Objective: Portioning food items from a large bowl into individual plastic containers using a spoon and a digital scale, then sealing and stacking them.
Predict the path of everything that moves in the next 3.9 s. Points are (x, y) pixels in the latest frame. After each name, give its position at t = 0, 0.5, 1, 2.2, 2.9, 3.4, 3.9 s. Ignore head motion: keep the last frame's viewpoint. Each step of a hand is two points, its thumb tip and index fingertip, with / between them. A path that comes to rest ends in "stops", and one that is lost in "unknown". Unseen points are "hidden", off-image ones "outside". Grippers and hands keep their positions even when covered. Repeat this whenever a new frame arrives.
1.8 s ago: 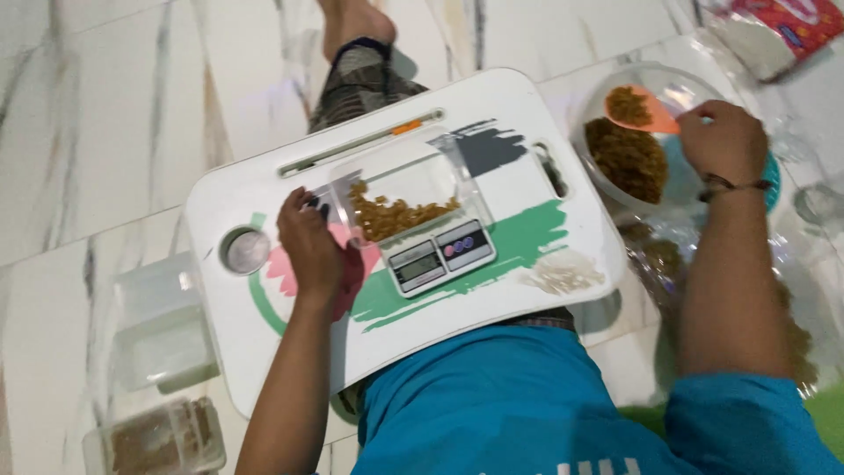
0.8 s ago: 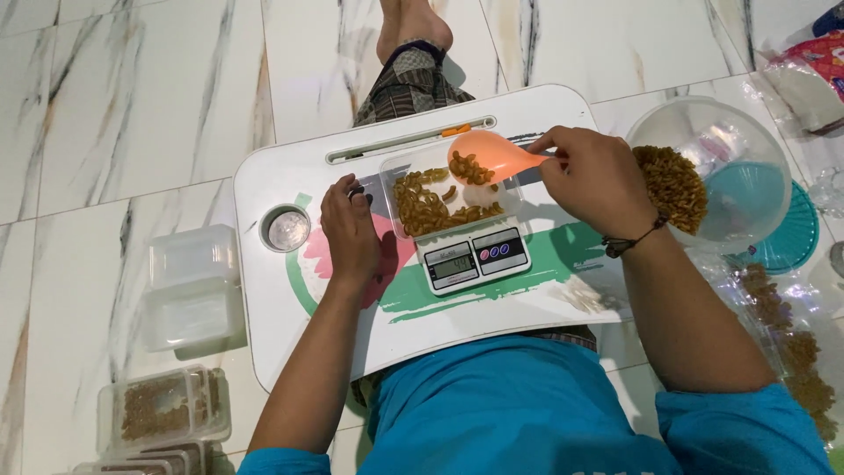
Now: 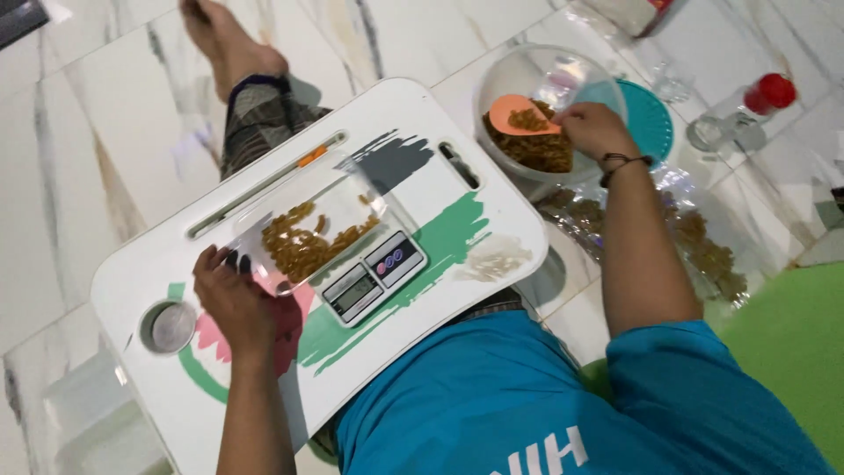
orange plastic scoop: (522, 116) (434, 123) (333, 173) (584, 157) (584, 157) hidden hidden
clear rectangular plastic container: (318, 227) (318, 227) (318, 227) (318, 227) (290, 316) stops
left hand: (218, 269)/(212, 250) (237, 258)/(227, 242) (230, 265)/(229, 242) (229, 265)/(224, 248) (89, 379)/(81, 381) (187, 369)/(149, 366) (170, 387)/(172, 384)
right hand: (567, 122)/(555, 121) (507, 129)/(488, 120) (410, 159)/(390, 153) (443, 142)/(440, 140) (328, 286)/(312, 267) (326, 296)/(316, 265) (335, 281)/(323, 251)

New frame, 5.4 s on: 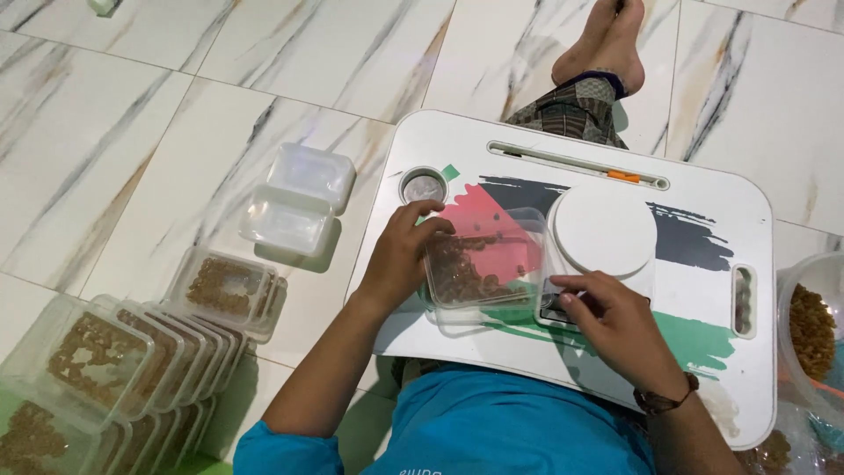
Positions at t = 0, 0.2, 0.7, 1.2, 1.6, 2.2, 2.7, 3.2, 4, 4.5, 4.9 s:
clear rectangular plastic container: (483, 267) (482, 264) (485, 268) (487, 269) (488, 270) (486, 271) (487, 277) (520, 250) (233, 231) (213, 285) (202, 282)
clear plastic lid: (484, 256) (484, 258) (489, 261) (490, 264) (491, 266) (489, 267) (488, 274) (506, 254) (219, 232) (206, 283) (196, 280)
left hand: (437, 237)/(449, 232) (449, 247)/(453, 231) (435, 226)/(436, 215) (436, 231)/(438, 222) (438, 230)/(438, 223) (434, 227)/(436, 228) (430, 224)/(434, 222) (423, 219)/(425, 193) (267, 265)/(237, 273) (241, 307)/(241, 318) (231, 309)/(246, 318)
right hand: (566, 303)/(556, 283) (555, 309)/(546, 304) (546, 312)/(553, 313) (551, 303)/(547, 291) (554, 307)/(546, 283) (550, 309)/(542, 282) (553, 294)/(563, 253) (573, 292)/(575, 243) (517, 285)/(523, 245) (509, 288)/(510, 258) (509, 287)/(509, 259)

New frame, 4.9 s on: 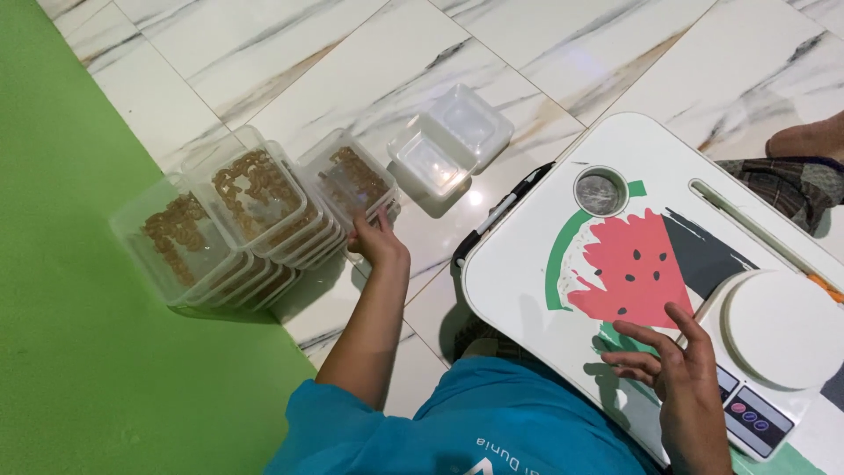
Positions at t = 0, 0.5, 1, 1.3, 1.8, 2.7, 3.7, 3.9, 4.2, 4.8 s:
clear rectangular plastic container: (429, 157) (429, 157) (442, 155) (455, 159) (700, 255) (811, 336) stops
left hand: (357, 213)/(359, 226) (472, 197)/(466, 182) (461, 194)/(464, 187) (463, 167)/(462, 163) (647, 224)/(664, 230) (716, 278)/(772, 255) (682, 260)/(690, 239) stops
right hand: (676, 336)/(673, 307) (641, 351)/(618, 328) (619, 355)/(593, 336) (617, 357)/(593, 338) (782, 376)/(809, 339) outside outside outside outside outside

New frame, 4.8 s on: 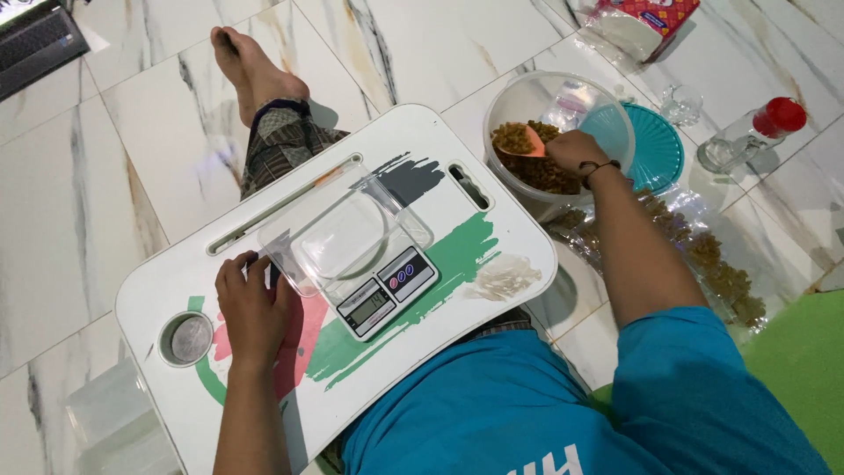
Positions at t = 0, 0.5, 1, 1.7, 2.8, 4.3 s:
orange plastic scoop: (522, 140) (505, 118) (355, 198) (367, 147) (537, 184) (379, 160)
right hand: (551, 144)/(560, 161) (548, 114)/(560, 135) (408, 191)/(414, 190) (431, 157)/(426, 144) (565, 176)/(566, 184) (453, 162)/(432, 153)

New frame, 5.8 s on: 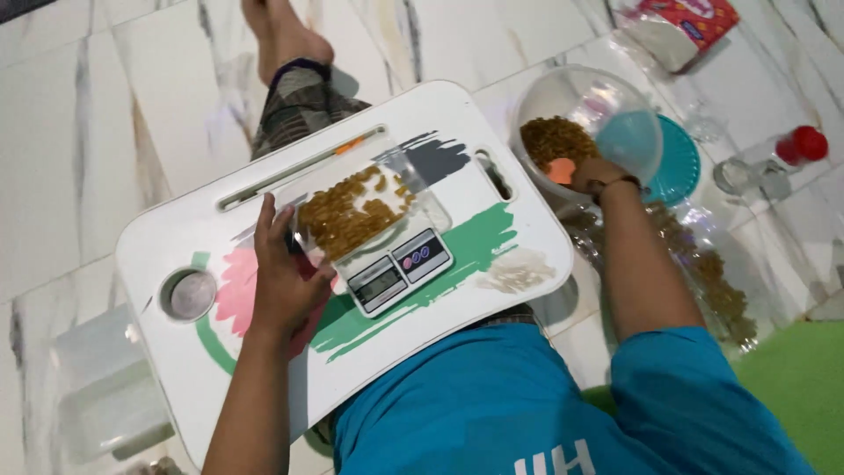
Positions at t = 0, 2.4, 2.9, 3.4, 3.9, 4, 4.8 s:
clear rectangular plastic container: (353, 210) (236, 324) (236, 324) (236, 324) (236, 338) (239, 335) (236, 352)
clear plastic lid: (95, 346) (89, 357) outside (172, 361) (168, 374) (174, 374) (166, 398)
left hand: (340, 270)/(293, 206) (164, 339)/(164, 341) (65, 362)/(62, 367) (209, 410)/(213, 400) (205, 409)/(200, 405) (197, 400)/(190, 398) (166, 417)/(154, 405)

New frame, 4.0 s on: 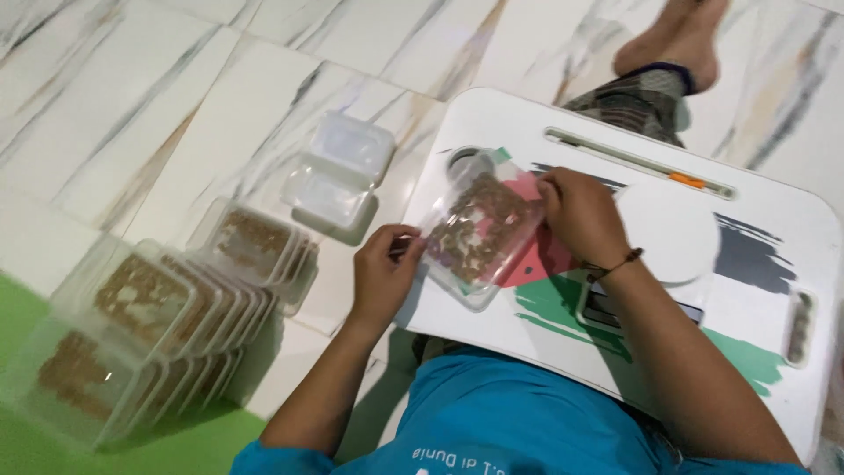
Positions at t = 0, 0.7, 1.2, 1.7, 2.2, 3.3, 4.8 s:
clear rectangular plastic container: (483, 230) (466, 238) (441, 196) (357, 215) (252, 230) (227, 232) (232, 241)
clear plastic lid: (483, 226) (461, 234) (437, 192) (349, 211) (244, 227) (220, 230) (229, 239)
clear rectangular plastic container: (327, 193) (327, 193) (327, 193) (327, 193) (327, 193) (327, 193) (453, 226)
left hand: (422, 243)/(417, 236) (398, 233)/(391, 215) (387, 254)/(384, 224) (391, 248)/(385, 235) (277, 249)/(271, 266) (254, 252)/(270, 269) (411, 190)/(423, 193)
right hand: (545, 190)/(539, 185) (523, 216)/(526, 219) (508, 228)/(496, 231) (472, 261)/(462, 253) (467, 268)/(456, 266) (473, 270)/(462, 267) (531, 252)/(517, 226)

